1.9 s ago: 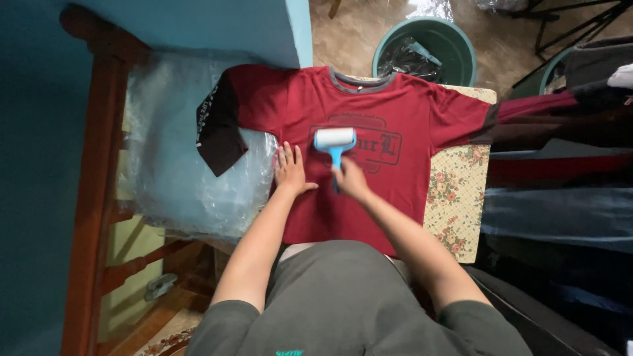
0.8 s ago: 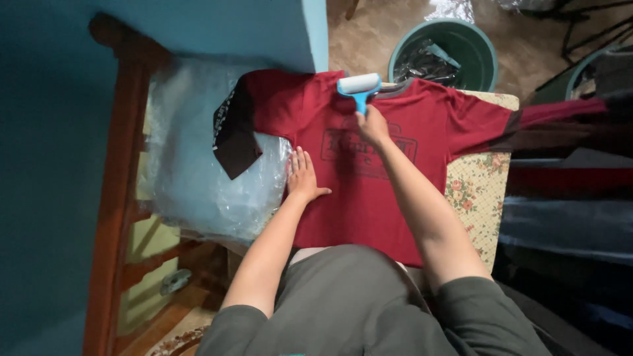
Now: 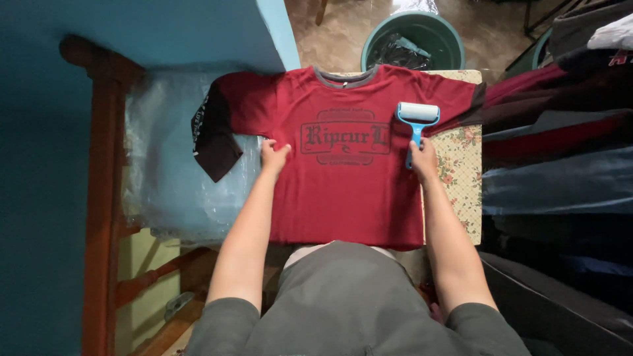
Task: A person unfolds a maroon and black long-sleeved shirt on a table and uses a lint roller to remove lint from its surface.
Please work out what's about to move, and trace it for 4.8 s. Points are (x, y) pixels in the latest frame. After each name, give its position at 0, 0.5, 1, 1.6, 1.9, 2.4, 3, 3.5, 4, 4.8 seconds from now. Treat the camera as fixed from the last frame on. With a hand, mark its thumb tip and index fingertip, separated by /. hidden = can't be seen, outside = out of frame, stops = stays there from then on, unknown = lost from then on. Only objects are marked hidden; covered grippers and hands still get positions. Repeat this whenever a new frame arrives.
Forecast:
maroon and black long-sleeved shirt: (346, 155) (347, 149) (359, 123) (360, 132) (361, 133) (361, 151) (362, 145) stops
blue-handled lint roller: (417, 125) (429, 109) (459, 78) (423, 167) (427, 172) (432, 188) (348, 141) (342, 129) (330, 108) (313, 133)
left hand: (291, 144)/(275, 139) (274, 116)/(272, 119) (288, 90)/(266, 91) (306, 193)/(294, 171) (290, 190)/(284, 186) (289, 214)/(283, 197) (323, 225)/(314, 179) (322, 206)/(313, 169) (319, 212)/(308, 165) (323, 214)/(309, 166)
right hand: (411, 140)/(415, 138) (427, 122)/(426, 124) (453, 95)/(452, 96) (421, 186)/(427, 181) (424, 189)/(424, 186) (433, 207)/(436, 205) (347, 155)/(348, 155) (337, 146)/(344, 145) (328, 119)/(332, 119) (313, 150)/(317, 148)

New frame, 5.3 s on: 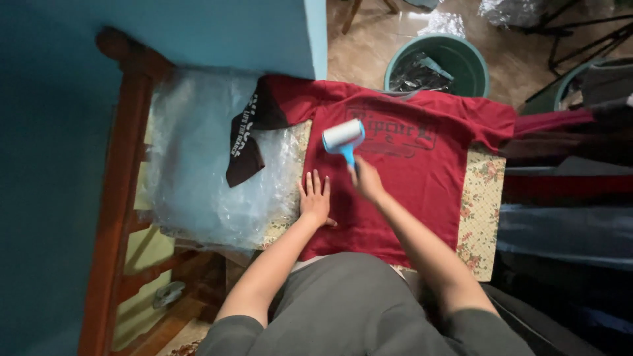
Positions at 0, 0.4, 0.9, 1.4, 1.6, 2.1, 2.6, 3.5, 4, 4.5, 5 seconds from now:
maroon and black long-sleeved shirt: (386, 163) (386, 163) (386, 163) (386, 163) (386, 163) (384, 164) (379, 175) stops
blue-handled lint roller: (346, 145) (380, 182) (398, 126) (406, 166) (416, 127) (444, 186) (442, 211) (424, 166) (426, 141) (401, 138) (377, 145)
left hand: (334, 226)/(328, 178) (331, 225)/(343, 183) (333, 226)/(342, 185) (334, 229)/(342, 185) (336, 229)/(343, 185) (320, 201)/(306, 178) (302, 214)/(301, 198) (322, 225)/(320, 183) (320, 224)/(318, 177) stops
right hand: (349, 167)/(350, 159) (380, 201)/(380, 195) (396, 140)/(397, 139) (405, 182)/(403, 179) (412, 142)/(411, 141) (436, 200)/(441, 201) (430, 226)/(434, 228) (421, 180)/(422, 180) (419, 156)/(424, 157) (397, 151)/(399, 154) (368, 163)/(381, 162)

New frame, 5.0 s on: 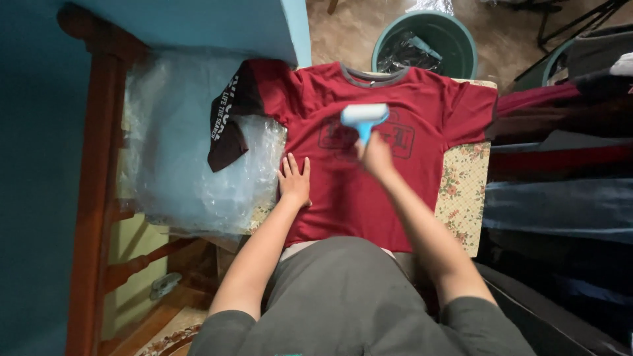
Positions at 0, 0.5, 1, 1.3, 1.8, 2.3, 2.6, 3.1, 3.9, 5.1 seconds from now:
maroon and black long-sleeved shirt: (364, 153) (364, 153) (364, 153) (364, 153) (364, 153) (364, 153) (364, 153) (362, 158) (365, 139) (362, 137)
blue-handled lint roller: (365, 125) (341, 98) (382, 165) (413, 190) (422, 134) (419, 179) (428, 120) (434, 161) (462, 99) (420, 164)
left hand: (310, 206)/(306, 159) (309, 208)/(307, 159) (309, 207)/(305, 158) (309, 206)/(304, 157) (310, 208)/(303, 157) (308, 208)/(301, 158) (309, 206)/(302, 157) (290, 166)/(282, 158) (308, 123)/(304, 109) (382, 226)/(398, 200)
right hand: (357, 143)/(370, 141) (334, 110)/(342, 112) (382, 186)/(386, 172) (412, 210)/(414, 200) (419, 150)/(423, 146) (418, 197)/(419, 195) (425, 138)/(429, 136) (428, 181)/(431, 177) (454, 119)/(457, 118) (417, 184)/(416, 181)

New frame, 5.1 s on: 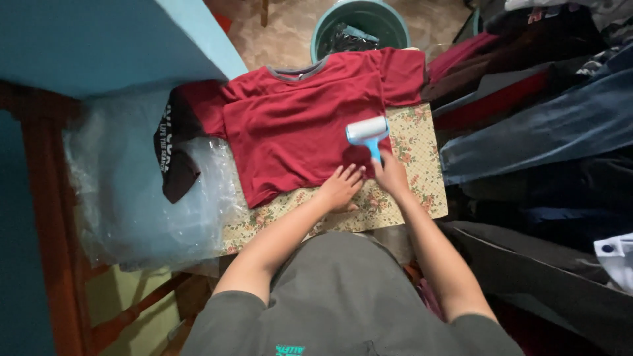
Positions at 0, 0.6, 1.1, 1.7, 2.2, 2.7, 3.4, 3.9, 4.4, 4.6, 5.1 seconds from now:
blue-handled lint roller: (370, 139) (365, 109) (362, 136) (344, 96) (325, 169) (323, 95) (302, 137) (297, 151) (278, 130) (280, 113) (267, 169)
left hand: (355, 209)/(363, 180) (357, 214)/(362, 185) (338, 210)/(347, 183) (339, 214)/(339, 191) (324, 213)/(325, 189) (323, 212)/(324, 193) (310, 217)/(305, 194) (309, 219)/(303, 193) (311, 226)/(301, 197) (307, 225)/(302, 194) (292, 223)/(282, 201)
right hand: (371, 158)/(372, 156) (367, 127)/(368, 127) (362, 157)/(365, 154) (342, 112)/(349, 115) (325, 191)/(330, 186) (321, 112)/(327, 109) (303, 153)/(310, 153) (297, 173)/(306, 170) (280, 148)/(288, 147) (281, 130)/(288, 128) (271, 190)/(279, 185)

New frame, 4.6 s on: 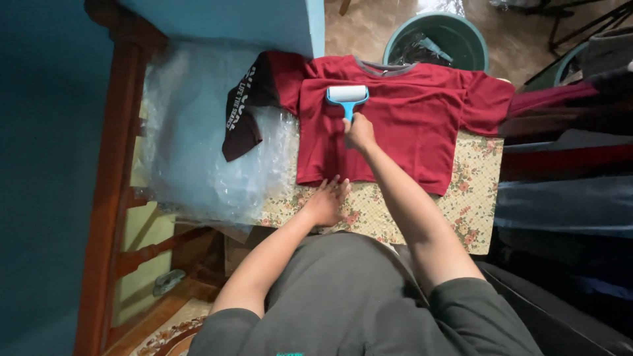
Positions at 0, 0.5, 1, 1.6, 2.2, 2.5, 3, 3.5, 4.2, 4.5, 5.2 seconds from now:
maroon and black long-sleeved shirt: (379, 126) (379, 126) (379, 126) (378, 125) (377, 136) (376, 150) (374, 151) (367, 164) (359, 172) (356, 168) (324, 168)
blue-handled lint roller: (348, 103) (322, 154) (343, 111) (479, 178) (482, 180) (482, 180) (474, 179) (417, 174) (418, 180) (418, 174) (388, 182)
left hand: (346, 220)/(348, 188) (331, 213)/(328, 189) (322, 193)/(327, 182) (308, 184)/(313, 152) (308, 199)/(309, 196) (307, 198)/(302, 195) (316, 184)/(313, 169) (307, 201)/(305, 196) (315, 152)/(294, 142) (311, 140)/(309, 145) (296, 148)/(292, 142)
right hand: (344, 120)/(351, 120) (320, 175)/(327, 173) (343, 125)/(347, 125) (464, 190)/(481, 182) (414, 215)/(412, 210) (451, 201)/(472, 191) (459, 191)/(469, 188) (409, 191)/(412, 191) (414, 196)/(417, 191) (413, 190)/(415, 188) (389, 205)/(390, 196)

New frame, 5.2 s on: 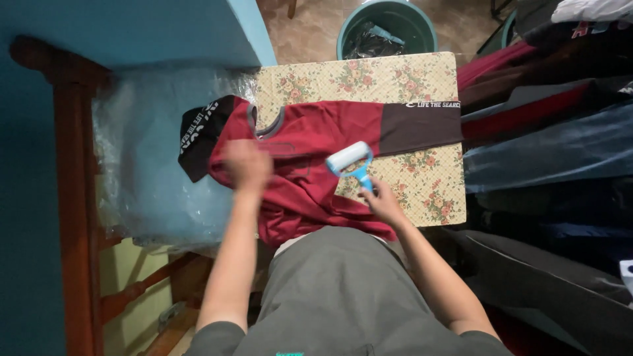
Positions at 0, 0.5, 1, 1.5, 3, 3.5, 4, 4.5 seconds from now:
blue-handled lint roller: (355, 168) (356, 155) (351, 121) (342, 151) (355, 161) (349, 122) (368, 153) (381, 159)
left hand: (260, 152)/(254, 146) (330, 179)/(335, 170) (321, 163)/(328, 151) (311, 166)/(311, 156) (306, 166)/(301, 167) (307, 167)/(301, 162) (333, 192)/(338, 167) (328, 187)/(339, 167)
right hand: (361, 190)/(360, 181) (356, 169)/(358, 166) (352, 137)/(355, 129) (343, 169)/(348, 164) (358, 181)/(361, 172) (349, 138)/(356, 134) (366, 170)/(373, 165) (379, 177)/(384, 174)

